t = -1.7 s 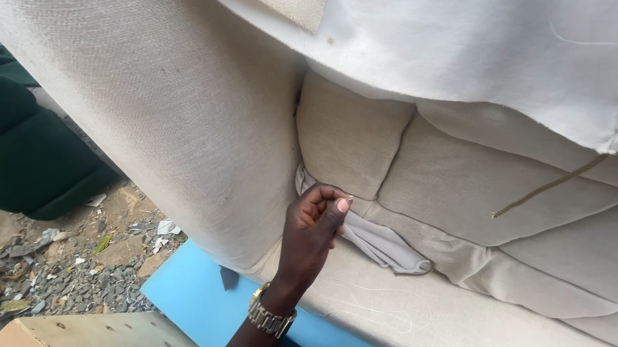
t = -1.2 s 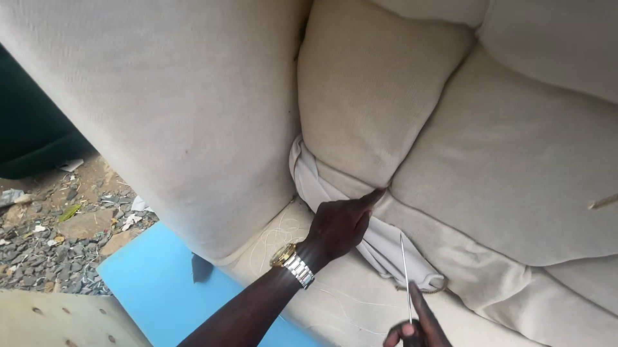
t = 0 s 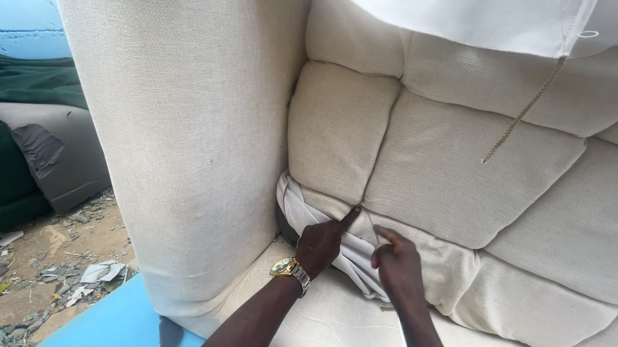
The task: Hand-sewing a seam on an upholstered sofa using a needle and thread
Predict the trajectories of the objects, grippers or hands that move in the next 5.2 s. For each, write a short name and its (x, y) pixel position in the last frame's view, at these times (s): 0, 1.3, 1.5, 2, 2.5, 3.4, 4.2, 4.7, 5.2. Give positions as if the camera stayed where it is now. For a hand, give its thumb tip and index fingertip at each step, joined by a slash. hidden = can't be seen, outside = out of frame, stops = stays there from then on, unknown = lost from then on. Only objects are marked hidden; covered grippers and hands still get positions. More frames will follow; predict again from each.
long metal upholstery needle: (381, 256) (366, 267) (364, 272) (347, 278) (342, 269) (338, 262) (351, 229) (353, 222) (355, 223)
white sewing thread: (314, 313) (316, 312) (321, 317) (308, 313) (305, 309) hidden (315, 309) (316, 309) (274, 275)
left hand: (337, 232)/(357, 208) (337, 230)/(356, 207) (334, 230)/(356, 207) (333, 231)/(353, 208) (340, 229)/(342, 225) (335, 226)/(356, 206) (345, 225)/(345, 214) (337, 226)/(352, 205) (339, 248)/(339, 221)
right hand: (378, 261)/(371, 231) (366, 250)/(362, 232) (366, 244)/(362, 229) (359, 254)/(360, 236) (352, 217)/(356, 209) (338, 259)/(330, 260) (358, 210)/(349, 206) (358, 217)/(358, 207) (351, 280)/(339, 280)

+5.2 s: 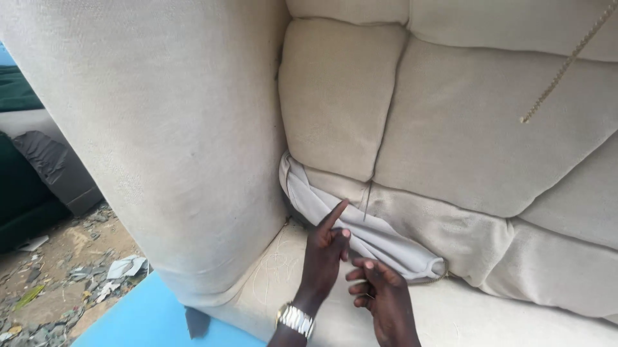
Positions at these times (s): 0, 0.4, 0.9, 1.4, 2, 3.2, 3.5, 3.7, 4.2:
white sewing thread: (282, 265) (339, 327) outside (339, 332) (349, 278) (348, 259) (348, 258) (349, 256) (351, 252)
left hand: (350, 230)/(348, 199) (349, 311)/(344, 262) (349, 345)/(360, 308) (353, 310)/(350, 314) (360, 231)/(361, 235) (355, 217)/(360, 211) stops
right hand: (367, 261)/(354, 262) (350, 311)/(346, 301) (350, 328)/(356, 338) (352, 314)/(360, 312) (369, 241)/(372, 240) (365, 219)/(367, 217) (365, 219)/(366, 219) (364, 219)/(366, 217) (357, 217)/(359, 216)

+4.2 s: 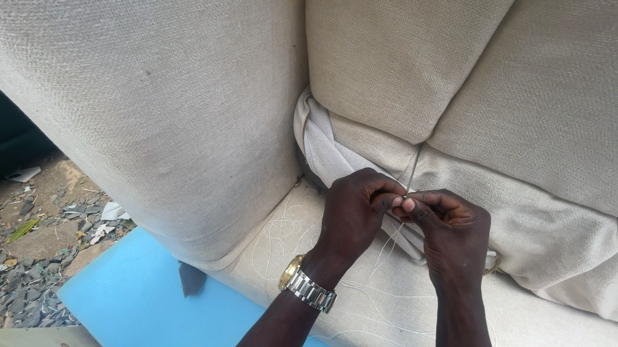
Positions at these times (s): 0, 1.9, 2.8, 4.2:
white sewing thread: (386, 249) outside outside (359, 283)
right hand: (401, 200)/(404, 198) outside outside outside

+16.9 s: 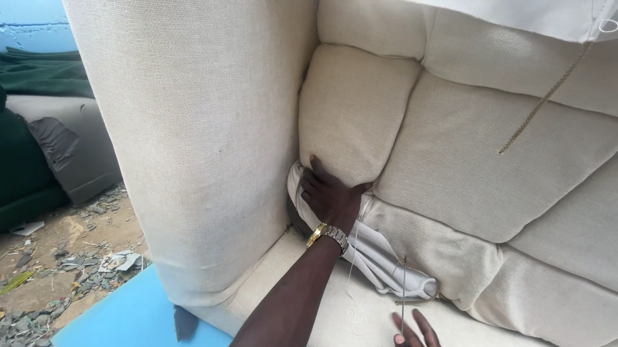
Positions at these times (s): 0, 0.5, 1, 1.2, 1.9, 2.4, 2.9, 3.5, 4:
long metal upholstery needle: hidden (373, 262) (384, 259) (402, 248) (388, 254) (379, 250) (380, 254) (365, 241) (372, 224)
left hand: (376, 183)/(311, 158) (368, 180)/(312, 158) (351, 199)/(330, 181) (361, 217)/(375, 195) (361, 225)/(379, 200) (364, 228)/(377, 199) (356, 224)/(376, 201) (358, 226)/(364, 210) (357, 227)/(368, 217)

